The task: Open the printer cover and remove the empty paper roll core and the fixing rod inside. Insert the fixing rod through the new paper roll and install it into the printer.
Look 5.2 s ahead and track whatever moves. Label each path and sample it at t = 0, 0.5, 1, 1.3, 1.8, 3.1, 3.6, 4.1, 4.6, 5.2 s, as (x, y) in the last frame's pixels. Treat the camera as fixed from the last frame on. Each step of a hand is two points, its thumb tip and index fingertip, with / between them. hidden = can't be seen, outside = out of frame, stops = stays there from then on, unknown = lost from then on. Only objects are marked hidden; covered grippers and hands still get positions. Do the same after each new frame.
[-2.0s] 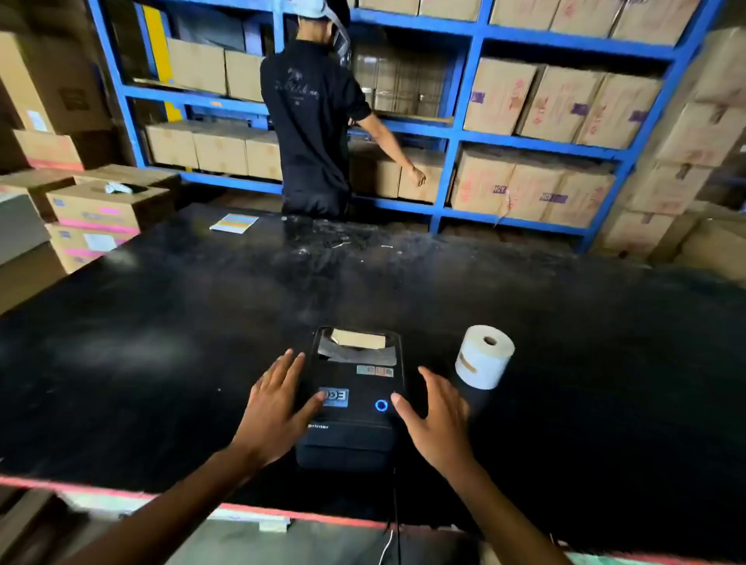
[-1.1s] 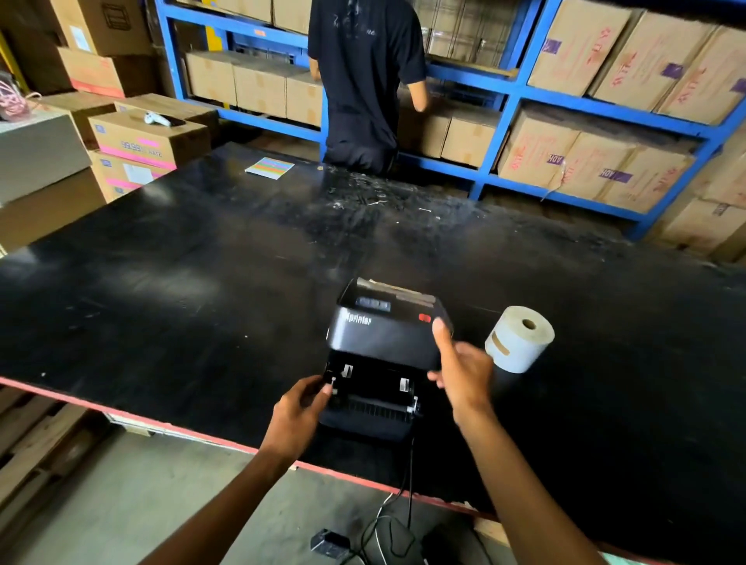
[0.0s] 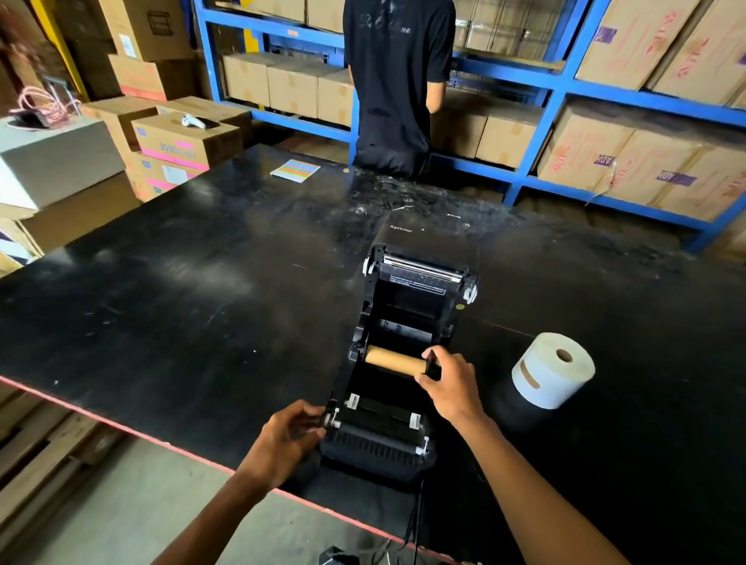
white label paper roll: (552, 370) (552, 370) (552, 370) (552, 370) (552, 370) (551, 365) (593, 368) (621, 389) (613, 433) (591, 456)
empty brown cardboard core: (395, 361) (408, 385) (583, 464) (620, 486) (567, 468) (541, 459) stops
black plastic fixing rod: (427, 367) (450, 397) (551, 431) (583, 455) (600, 475) (556, 491) stops
black plastic roll guide plate: (362, 352) (374, 364) (490, 404) (513, 426) hidden hidden hidden hidden hidden hidden
brown strip of tape: (528, 374) (528, 374) (528, 374) (528, 374) (528, 374) hidden (606, 352) (664, 398) (702, 462) outside
left hand: (321, 434)/(322, 425) (368, 379)/(369, 352) (498, 417)/(490, 397) (505, 431)/(503, 405) (554, 474)/(535, 457) (530, 357)/(529, 374) (578, 338)/(578, 357) (632, 376)/(600, 374) (627, 416)/(595, 421) (587, 433)/(564, 435)
right hand: (416, 378)/(423, 357) (436, 405)/(436, 379) (618, 496)/(627, 491) (662, 514)/(666, 508) (595, 468)/(593, 474) (537, 376)/(553, 355) (618, 371)/(604, 376) (656, 395)/(651, 373) (674, 454)/(673, 455) (617, 553)/(620, 551)

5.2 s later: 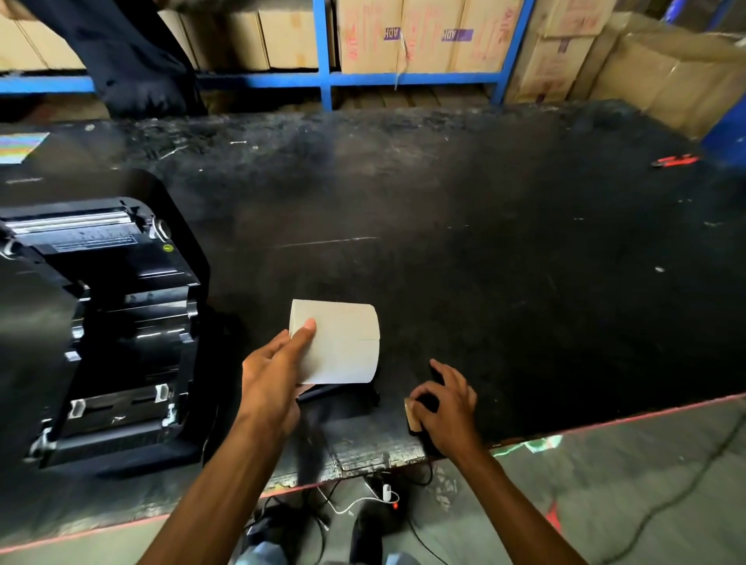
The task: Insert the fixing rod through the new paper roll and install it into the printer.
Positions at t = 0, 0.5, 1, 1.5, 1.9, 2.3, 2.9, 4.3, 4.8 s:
white label paper roll: (335, 343) (319, 353) (288, 348) (313, 335) (313, 323) (305, 313) (312, 313) (379, 294) (380, 296)
black plastic fixing rod: (344, 394) (344, 394) (338, 388) (396, 322) (393, 310) (386, 299) (377, 300) (335, 282) (336, 284)
left hand: (314, 325)/(315, 333) (295, 337)/(303, 346) (257, 331)/(266, 340) (274, 321)/(286, 325) (275, 306)/(290, 313) (267, 294)/(280, 300) (278, 294)/(283, 302) (306, 312)/(314, 311) (302, 343)/(291, 327)
right hand: (410, 404)/(411, 401) (401, 417)/(407, 383) (370, 373)/(377, 368) (433, 327)/(437, 324) (436, 315)/(443, 299) (419, 300)/(423, 279) (399, 301)/(403, 273) (406, 273)/(392, 277) (408, 275)/(394, 280)

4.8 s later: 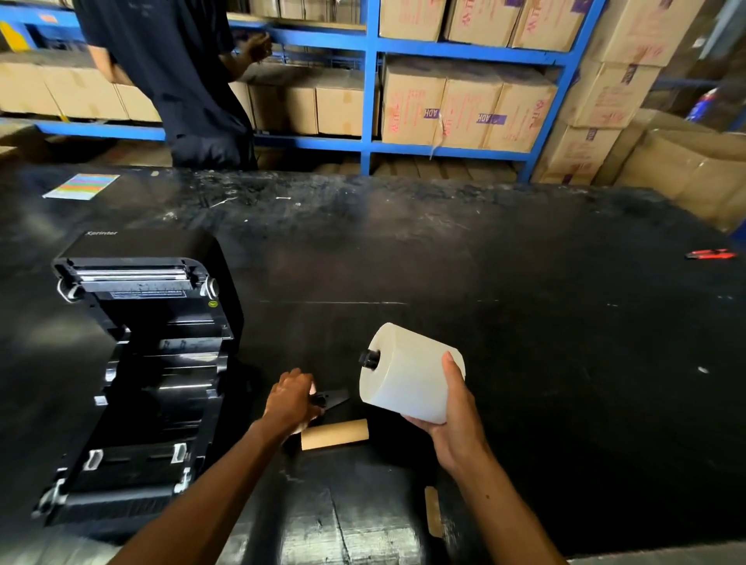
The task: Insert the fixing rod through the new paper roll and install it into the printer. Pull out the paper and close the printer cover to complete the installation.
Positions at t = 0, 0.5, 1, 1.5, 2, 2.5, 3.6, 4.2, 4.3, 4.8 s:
white label paper roll: (410, 373) (402, 367) (383, 375) (313, 376) (158, 386) (120, 396) (142, 387) (144, 389) (145, 390) (148, 395)
black plastic roll guide plate: (329, 400) (342, 351) (334, 358) (259, 363) (100, 374) (70, 382) hidden hidden hidden hidden
left hand: (322, 408)/(313, 390) (344, 348)/(342, 338) (330, 385)/(329, 363) (251, 402)/(258, 371) (91, 399)/(101, 374) (69, 408)/(94, 380) (104, 401)/(116, 374) (103, 415)/(119, 382) (100, 417)/(118, 381) (96, 423)/(116, 382)
right hand: (441, 357)/(425, 358) (431, 348)/(419, 348) (409, 355)/(404, 345) (334, 356)/(339, 341) (163, 365)/(196, 340) (139, 377)/(171, 351) (146, 380)/(195, 354) (153, 388)/(197, 354) (155, 389)/(199, 356) (161, 399)/(201, 362)

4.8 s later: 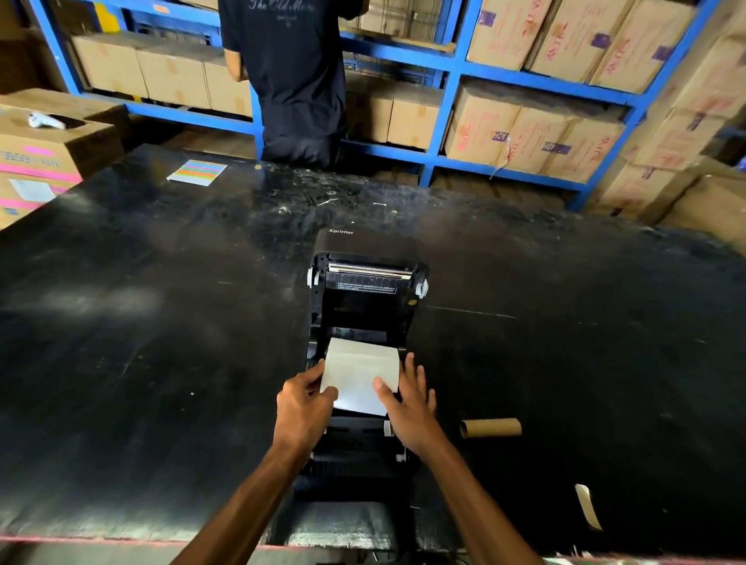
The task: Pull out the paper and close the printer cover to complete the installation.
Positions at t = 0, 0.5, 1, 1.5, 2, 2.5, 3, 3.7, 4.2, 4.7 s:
left hand: (330, 394)/(337, 360) (329, 394)/(338, 362) (331, 382)/(327, 392) (330, 393)/(323, 409) (324, 403)/(325, 409) (321, 407)/(321, 418) (319, 407)/(321, 415) (320, 408)/(319, 415) (318, 408)/(321, 418) (331, 492)/(330, 459)
right hand: (376, 379)/(392, 351) (375, 375)/(387, 352) (391, 379)/(395, 386) (388, 402)/(388, 405) (384, 410)/(381, 409) (386, 416)/(378, 422) (385, 411)/(382, 417) (384, 407)/(383, 414) (375, 445)/(382, 420) (383, 469)/(376, 462)

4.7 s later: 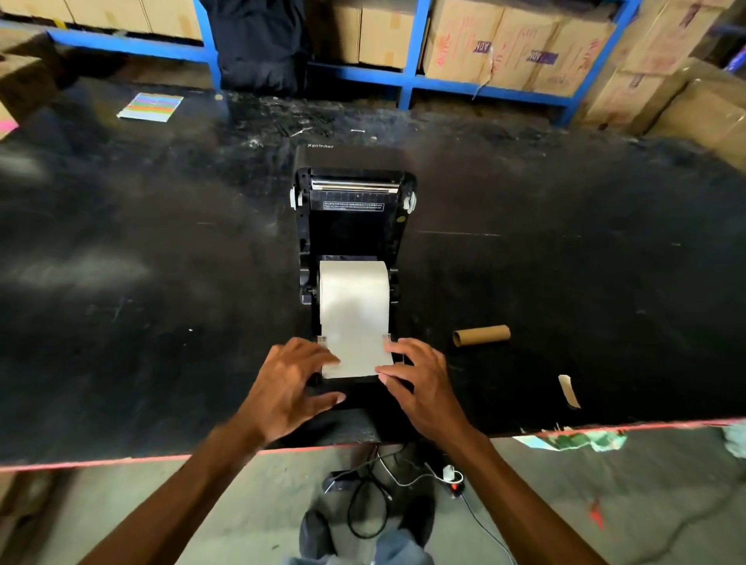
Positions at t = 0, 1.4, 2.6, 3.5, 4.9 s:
black label printer with hinged cover: (352, 274) (352, 274) (353, 310) (355, 318) (354, 319)
white label paper roll: (354, 308) (357, 321) (357, 409) stops
left hand: (338, 398)/(334, 371) (313, 443)/(317, 431) (277, 360)/(302, 387) (302, 347)/(310, 374) (298, 350)/(310, 377)
right hand: (384, 374)/(377, 370) (389, 438)/(383, 433) (401, 282)/(413, 258) (413, 343)/(408, 346) (415, 348)/(407, 344)

